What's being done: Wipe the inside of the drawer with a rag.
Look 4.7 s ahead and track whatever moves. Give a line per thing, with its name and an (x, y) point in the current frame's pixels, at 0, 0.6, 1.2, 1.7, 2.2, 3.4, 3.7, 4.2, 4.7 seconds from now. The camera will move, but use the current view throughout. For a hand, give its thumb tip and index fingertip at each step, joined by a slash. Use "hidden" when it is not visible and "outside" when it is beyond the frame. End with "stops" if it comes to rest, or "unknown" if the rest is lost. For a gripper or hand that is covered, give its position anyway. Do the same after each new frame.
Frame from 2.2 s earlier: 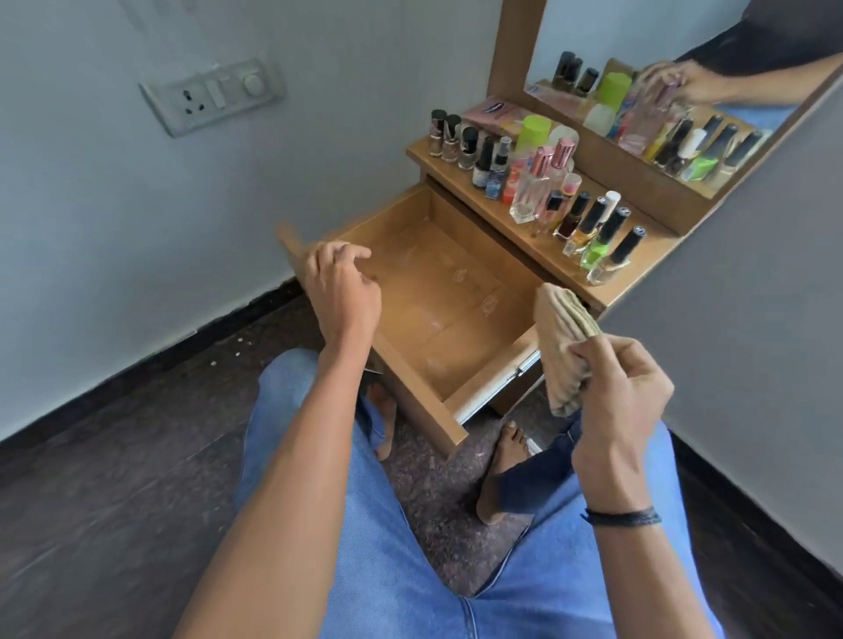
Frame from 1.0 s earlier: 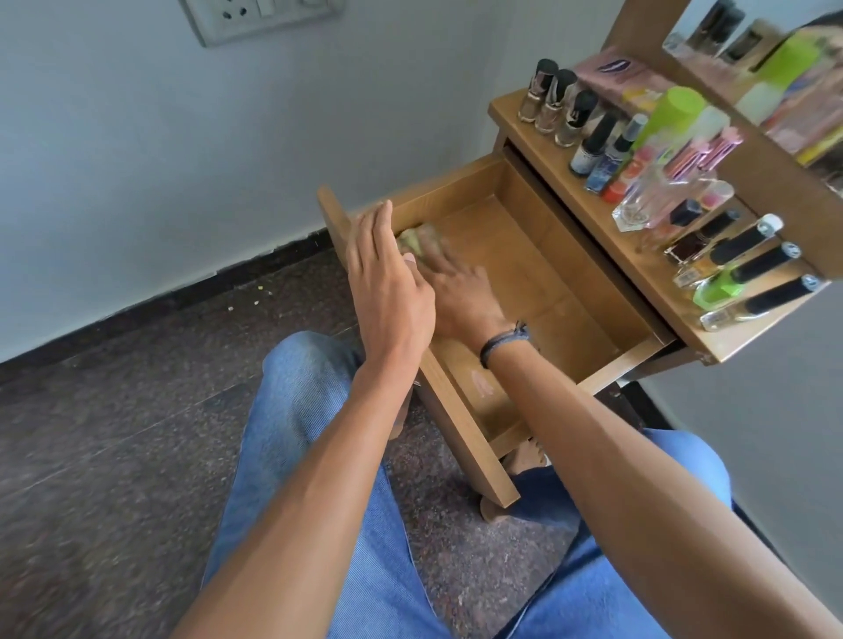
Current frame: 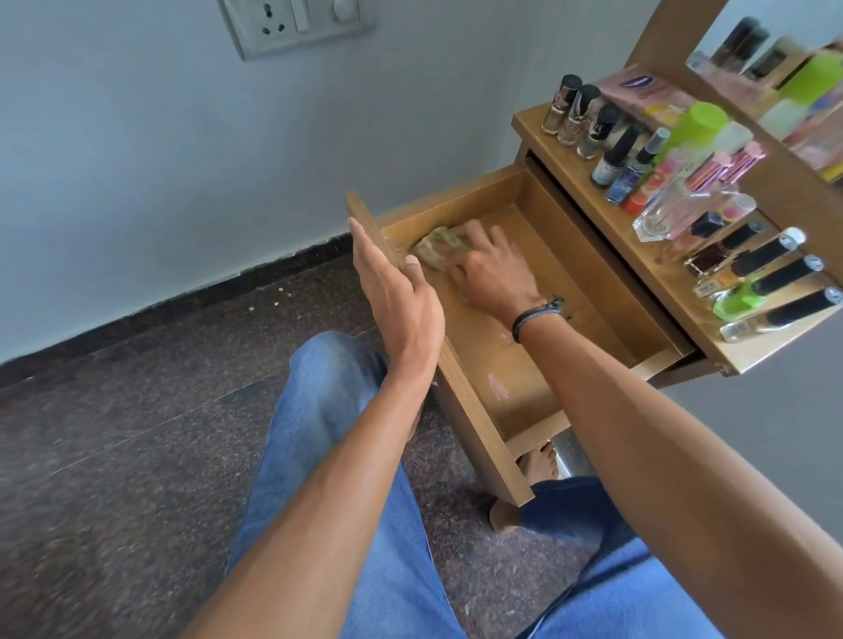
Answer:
beige striped rag: (441, 248) (498, 221) (494, 221) (446, 271) (502, 222) (550, 287) (552, 316) (578, 296) (478, 347)
left hand: (405, 263)/(348, 223) (405, 266)/(348, 223) (406, 265)/(350, 222) (407, 264)/(351, 224) (407, 265)/(354, 221) (404, 268)/(360, 220) (406, 268)/(364, 219) stops
right hand: (449, 264)/(443, 254) (515, 249)/(503, 217) (501, 241)/(508, 218) (456, 295)/(443, 261) (524, 241)/(515, 211) (574, 305)/(564, 293) (571, 338)/(562, 325) (603, 321)/(584, 280) (496, 352)/(479, 333)

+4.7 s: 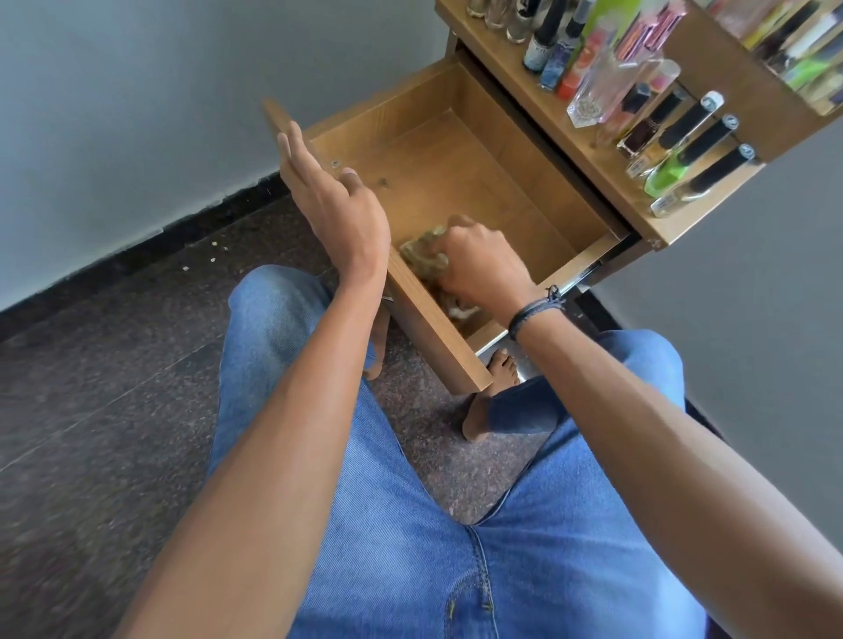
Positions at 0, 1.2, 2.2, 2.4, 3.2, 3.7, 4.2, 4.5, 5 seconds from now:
beige striped rag: (429, 261) (481, 253) (448, 211) (436, 214) (433, 202) (456, 182) (469, 91) (418, 188) (408, 192)
left hand: (342, 183)/(293, 130) (345, 187)/(297, 132) (344, 181)/(292, 127) (343, 181)/(291, 127) (381, 175)/(354, 109) (383, 176)/(365, 111) (374, 171)/(366, 109) (369, 182)/(363, 106) (383, 194)/(360, 112)
right hand: (447, 263)/(429, 247) (510, 251)/(498, 240) (463, 187)/(458, 178) (443, 254)/(435, 219) (460, 220)/(450, 183) (473, 200)/(477, 206) (493, 115)/(492, 99) (424, 215)/(422, 173) (427, 216)/(416, 172)

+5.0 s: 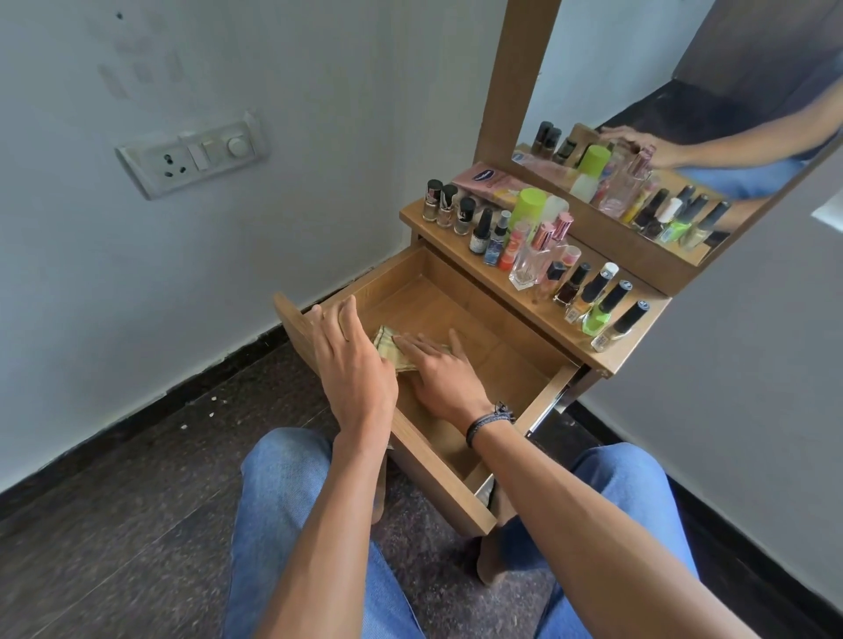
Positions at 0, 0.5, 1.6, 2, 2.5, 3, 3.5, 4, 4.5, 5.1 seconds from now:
beige striped rag: (393, 348) (400, 327) (389, 328) (390, 318) (382, 320) (346, 337) (345, 344) (390, 387) (436, 436) (491, 377)
left hand: (372, 357)/(350, 301) (353, 351)/(339, 299) (332, 362)/(303, 306) (334, 366)/(297, 306) (333, 369)/(284, 313) (337, 366)/(279, 322) (336, 365)/(280, 321) (335, 369)/(282, 322) (336, 371)/(282, 322) (338, 373)/(290, 319)
right hand: (411, 365)/(398, 331) (411, 337)/(408, 333) (385, 363)/(391, 320) (392, 337)/(389, 304) (376, 336)/(381, 309) (348, 363)/(337, 339) (346, 360)/(333, 341) (392, 393)/(363, 379) (450, 443)/(420, 440) (504, 386)/(470, 354)

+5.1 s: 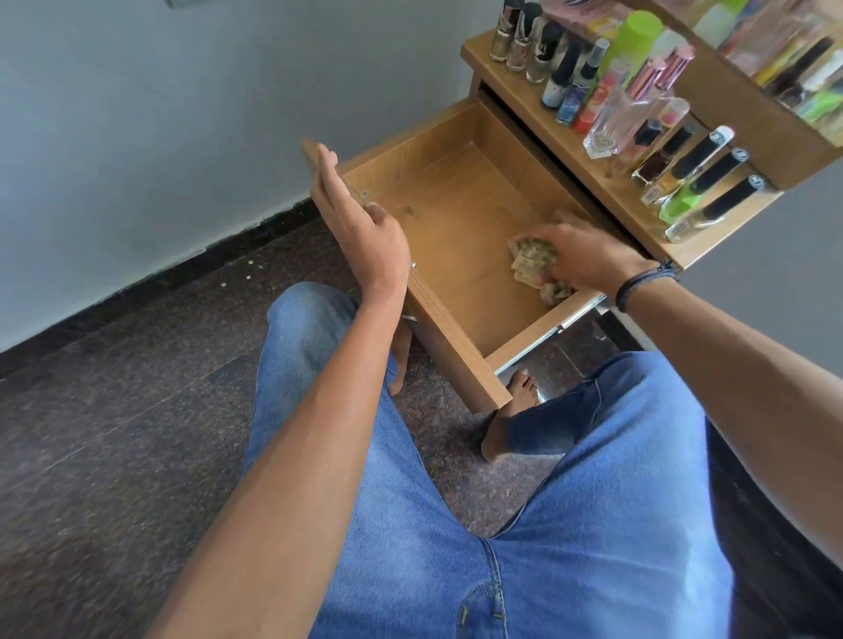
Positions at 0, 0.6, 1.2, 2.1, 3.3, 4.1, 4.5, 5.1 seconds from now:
beige striped rag: (535, 264) (462, 305) (523, 274) (534, 262) (428, 182) (429, 178) (427, 189) (389, 209)
right hand: (548, 275)/(516, 236) (484, 319)/(452, 282) (549, 285)/(522, 243) (566, 266)/(553, 253) (440, 196)/(435, 176) (430, 193)/(433, 170) (432, 204)/(425, 171) (376, 221)/(369, 197)

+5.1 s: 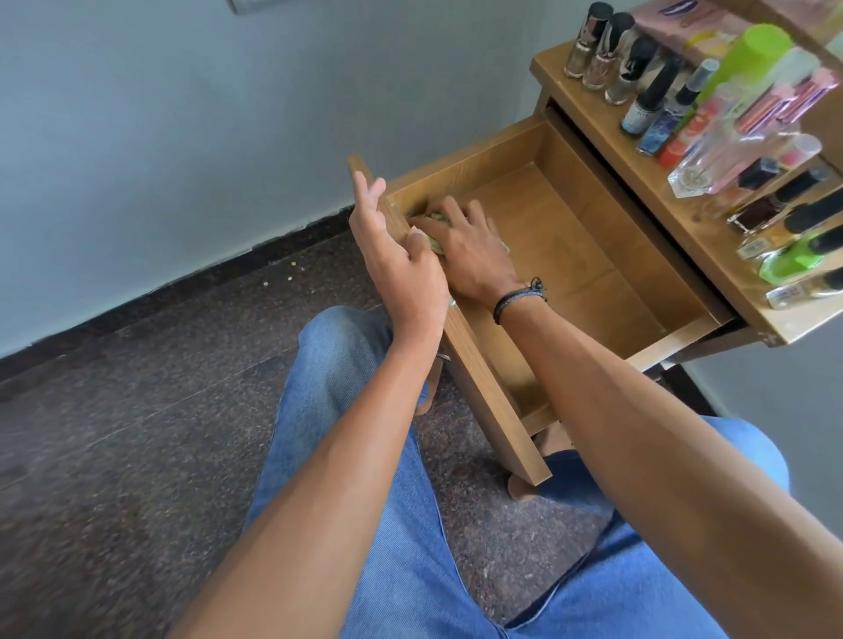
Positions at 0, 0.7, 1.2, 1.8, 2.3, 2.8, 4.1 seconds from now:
beige striped rag: (433, 232) (482, 324) (516, 382) (561, 325) (597, 278) (568, 258) (470, 300)
left hand: (411, 253)/(356, 188) (412, 259)/(359, 190) (411, 256)/(358, 187) (408, 261)/(357, 185) (410, 258)/(359, 182) (417, 255)/(371, 178) (410, 258)/(358, 185)
right hand: (418, 245)/(413, 218) (499, 324)/(454, 296) (533, 375)/(516, 378) (619, 324)/(616, 317) (629, 292)/(622, 294) (593, 252)/(590, 232) (475, 300)/(441, 275)

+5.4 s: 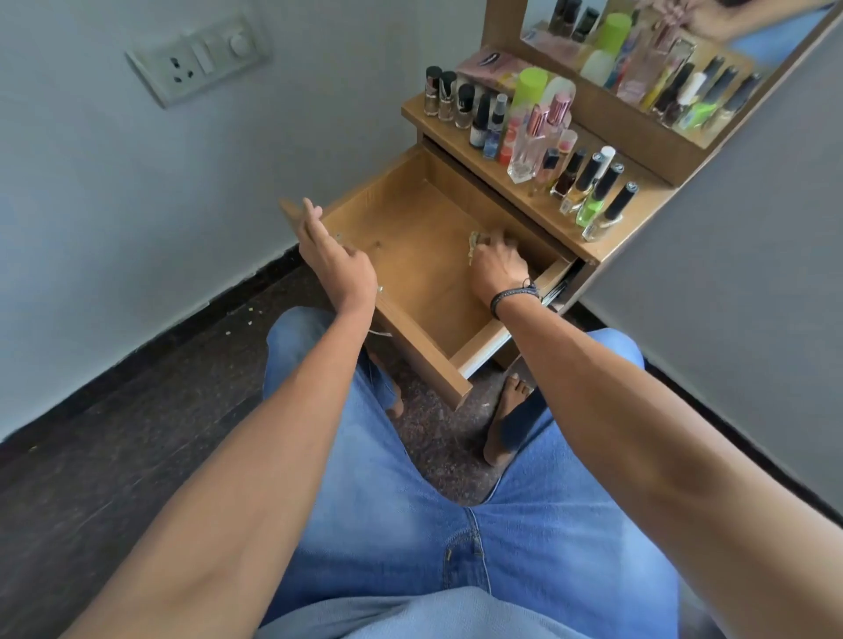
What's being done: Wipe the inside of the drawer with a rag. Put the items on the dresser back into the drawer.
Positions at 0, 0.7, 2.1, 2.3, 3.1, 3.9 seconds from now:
beige striped rag: (477, 248) (435, 250) (523, 266) (535, 262) (570, 243) (767, 104)
left hand: (340, 267)/(304, 209) (340, 265)/(313, 203) (501, 258)/(497, 249) (511, 277)/(509, 266) (546, 285)/(522, 243) (700, 71)/(710, 6)
right hand: (488, 264)/(483, 250) (428, 238)/(430, 244) (547, 236)/(506, 229) (561, 229)/(509, 226) (589, 229)/(588, 213) (783, 121)/(809, 89)

